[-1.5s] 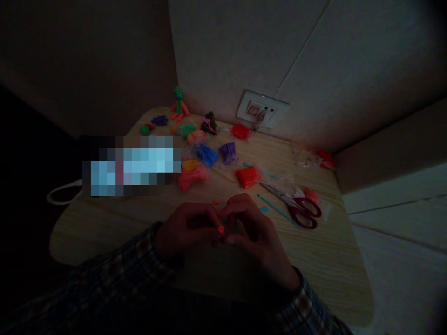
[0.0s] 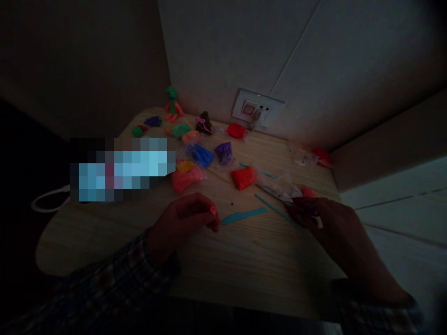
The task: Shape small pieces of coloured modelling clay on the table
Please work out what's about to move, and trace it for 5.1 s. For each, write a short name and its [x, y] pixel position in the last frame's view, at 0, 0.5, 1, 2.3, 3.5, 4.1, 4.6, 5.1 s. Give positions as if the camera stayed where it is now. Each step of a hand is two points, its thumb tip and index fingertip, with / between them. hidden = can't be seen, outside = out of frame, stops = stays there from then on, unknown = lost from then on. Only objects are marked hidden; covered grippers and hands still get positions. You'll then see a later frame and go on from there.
red-handled scissors: [291, 202] [309, 222] [272, 235] [273, 233] [280, 226] stops
small orange clay piece: [213, 211] [213, 212] [215, 215] [217, 214] [194, 193] [186, 197] stops
left hand: [221, 217]/[213, 216] [221, 218]/[211, 217] [221, 220]/[209, 216] [218, 216]/[217, 217] [184, 202]/[194, 192] [161, 235]/[164, 232] [162, 233]/[169, 231] [168, 231]/[171, 229]
right hand: [298, 212]/[297, 205] [317, 237]/[320, 225] [281, 247]/[283, 234] [282, 247]/[286, 232] [289, 237]/[292, 227] stops

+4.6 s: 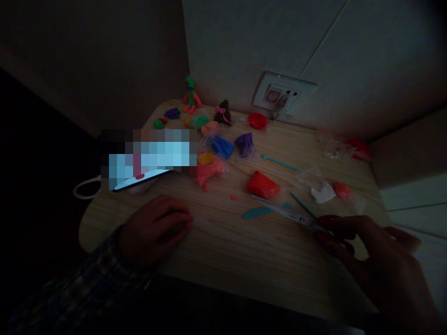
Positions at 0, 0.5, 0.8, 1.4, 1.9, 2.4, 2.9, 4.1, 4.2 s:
red-handled scissors: [310, 223] [309, 224] [311, 221] [325, 219] [326, 204] [317, 196] [313, 191] [343, 206] [328, 223]
small orange clay piece: [206, 188] [206, 188] [206, 188] [206, 188] [206, 188] [206, 186] [207, 191] [201, 196] [202, 195]
small orange clay piece: [189, 224] [192, 222] [217, 214] [221, 211] stops
left hand: [185, 222]/[191, 221] [190, 220]/[193, 219] [216, 213]/[217, 212] [219, 211]/[221, 209] [210, 202]/[216, 199] [204, 189]/[208, 184] [206, 192]/[205, 190] [204, 192]/[197, 197] [205, 193]/[199, 197]
right hand: [322, 237]/[323, 227] [321, 238]/[323, 227] [324, 236]/[326, 225] [335, 230]/[336, 224] [339, 216]/[341, 213] [341, 206]/[329, 200] [304, 209]/[294, 201] [352, 227]/[347, 215] [347, 239]/[342, 225]

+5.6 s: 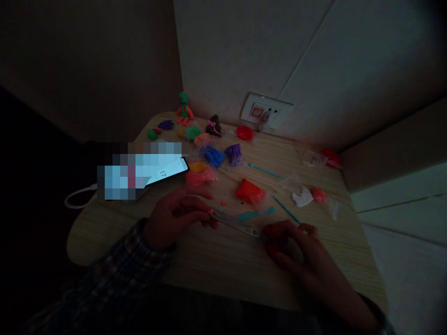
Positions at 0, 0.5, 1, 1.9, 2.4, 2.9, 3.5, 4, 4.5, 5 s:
red-handled scissors: [260, 234] [260, 238] [261, 241] [267, 240] [284, 224] [299, 201] stops
small orange clay piece: [210, 213] [211, 218] [211, 220] [212, 218] [207, 203] [211, 207] [225, 207] [203, 199] [203, 199] [202, 203]
small orange clay piece: hidden hidden hidden hidden hidden hidden hidden [240, 200] [235, 208] [231, 209]
left hand: [215, 213]/[210, 202] [214, 219]/[212, 216] [213, 224]/[213, 219] [217, 223]/[215, 217] [211, 206]/[208, 203] [216, 210]/[211, 205] [223, 215]/[221, 215] [205, 199]/[201, 196] [203, 198]/[203, 197] [205, 200]/[203, 201]
right hand: [271, 248]/[266, 237] [272, 250]/[268, 242] [276, 253]/[271, 242] [277, 250]/[277, 247] [295, 237]/[295, 226] [314, 210]/[309, 203] [225, 214]/[223, 221] [243, 202]/[237, 203] [236, 207]/[235, 209] [239, 204]/[232, 210]

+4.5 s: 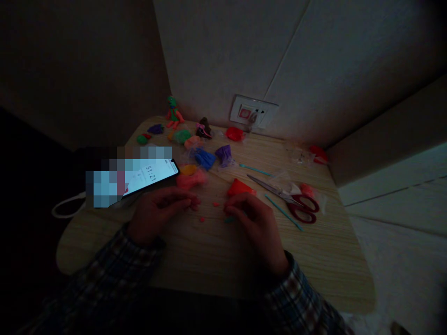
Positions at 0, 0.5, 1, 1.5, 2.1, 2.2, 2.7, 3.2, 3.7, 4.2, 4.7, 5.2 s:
teal plastic clay knife: [229, 220] [229, 220] [229, 220] [229, 220] [229, 220] [229, 220] [240, 218] [240, 225] [225, 221] [221, 219] [219, 218] [236, 213]
small orange clay piece: [193, 201] [193, 205] [191, 199] [193, 203] [199, 209] [201, 209] hidden hidden hidden hidden hidden hidden
small orange clay piece: [226, 208] [221, 209] [225, 207] [220, 209] [210, 215] [211, 215] [210, 219] hidden hidden hidden hidden [214, 220]
left hand: [194, 200]/[194, 199] [196, 202]/[194, 203] [194, 196]/[197, 196] [196, 204]/[194, 204] [197, 210]/[202, 211] [196, 210]/[203, 210] [203, 222]/[208, 218] [210, 217]/[210, 219] [211, 219]/[214, 219] [210, 220]/[212, 220] [209, 233]/[215, 226] [206, 231]/[214, 220]
right hand: [226, 207]/[225, 209] [229, 204]/[223, 210] [224, 208]/[225, 211] [223, 206]/[221, 213] [213, 218]/[209, 218] [214, 219]/[210, 216] [249, 219]/[244, 215] [245, 224]/[248, 229] [230, 222]/[233, 226] [229, 217]/[235, 220] [227, 212]/[232, 210] [245, 214]/[249, 221]

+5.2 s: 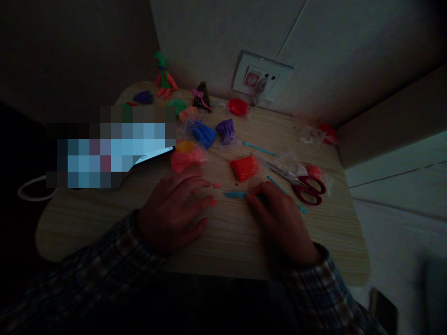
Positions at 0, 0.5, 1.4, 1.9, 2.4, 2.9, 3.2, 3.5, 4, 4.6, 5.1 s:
teal plastic clay knife: [239, 195] [227, 193] stops
left hand: [206, 214]/[214, 203] [201, 209]/[209, 206] [197, 192]/[198, 193] [188, 186]/[200, 186] [184, 184]/[194, 180] [174, 178]/[191, 177] [179, 178]/[191, 178] [180, 178]/[189, 177] [185, 181]/[189, 175] [191, 193]/[199, 184] [194, 202]/[193, 189]
right hand: [248, 197]/[251, 203] [227, 204]/[221, 202] [227, 201]/[223, 202] [232, 196]/[225, 196] [227, 197]/[220, 198] [232, 195]/[226, 196] [233, 197]/[225, 197] [233, 197]/[225, 198] [236, 196]/[227, 197] [213, 200]/[203, 196] [201, 210]/[192, 208]

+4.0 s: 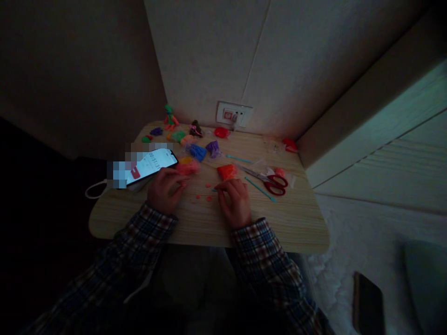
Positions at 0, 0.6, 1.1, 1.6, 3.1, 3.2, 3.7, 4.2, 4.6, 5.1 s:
teal plastic clay knife: [214, 191] [214, 191] [214, 191] [214, 191] [214, 191] [214, 191] [214, 191] [225, 189] [226, 191] [213, 194]
left hand: [185, 183]/[188, 180] [190, 191]/[194, 185] [192, 197]/[190, 189] [195, 203]/[194, 194] [182, 177]/[177, 184] [183, 178]/[181, 181] [188, 184]/[189, 184] [192, 191]/[199, 189] [189, 194]/[201, 196] [192, 195]/[204, 192]
right hand: [220, 191]/[214, 193] [204, 194]/[197, 192] [196, 199]/[190, 198] [193, 208]/[187, 208] [228, 180]/[222, 182] [227, 181]/[223, 183] [219, 195]/[213, 195] [231, 192]/[227, 187] [232, 191]/[231, 192] [219, 194]/[220, 196]

